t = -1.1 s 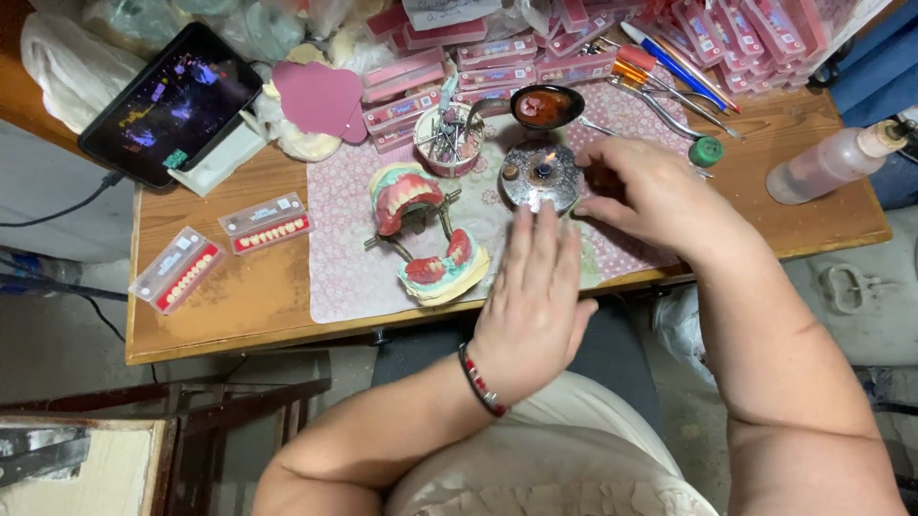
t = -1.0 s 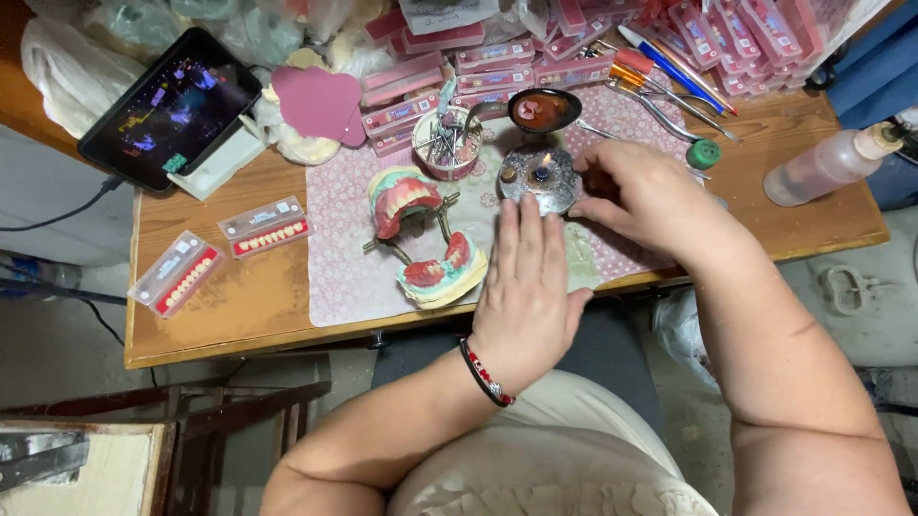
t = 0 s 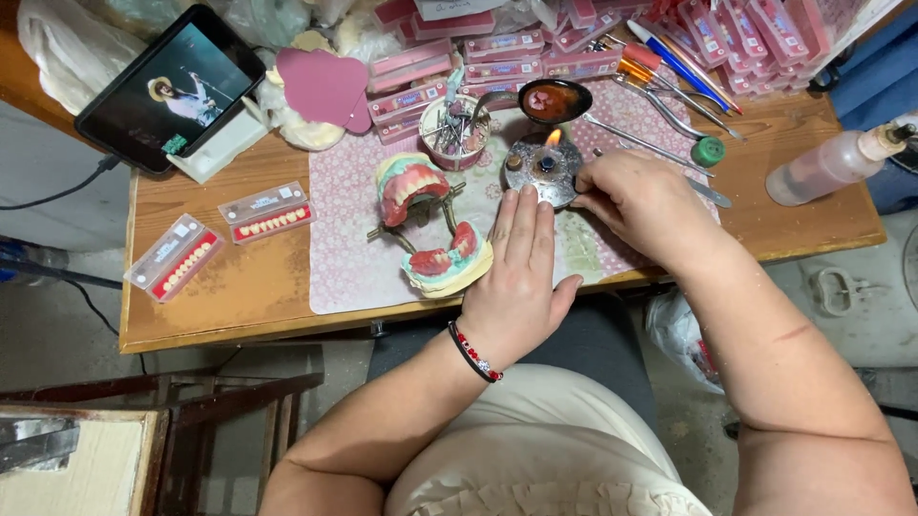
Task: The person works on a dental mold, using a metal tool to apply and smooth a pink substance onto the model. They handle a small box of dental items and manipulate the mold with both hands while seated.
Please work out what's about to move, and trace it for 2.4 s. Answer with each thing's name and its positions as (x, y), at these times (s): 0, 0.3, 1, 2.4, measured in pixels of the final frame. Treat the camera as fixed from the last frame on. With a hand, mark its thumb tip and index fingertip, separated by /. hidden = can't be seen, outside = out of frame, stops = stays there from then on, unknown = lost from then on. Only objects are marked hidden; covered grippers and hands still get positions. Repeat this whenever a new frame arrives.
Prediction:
left hand: (575, 275)/(548, 206) (574, 275)/(546, 206) (575, 273)/(548, 205) (559, 316)/(576, 302)
right hand: (576, 202)/(584, 186) (579, 208)/(581, 159) (581, 191)/(588, 167) (662, 148)/(700, 73)

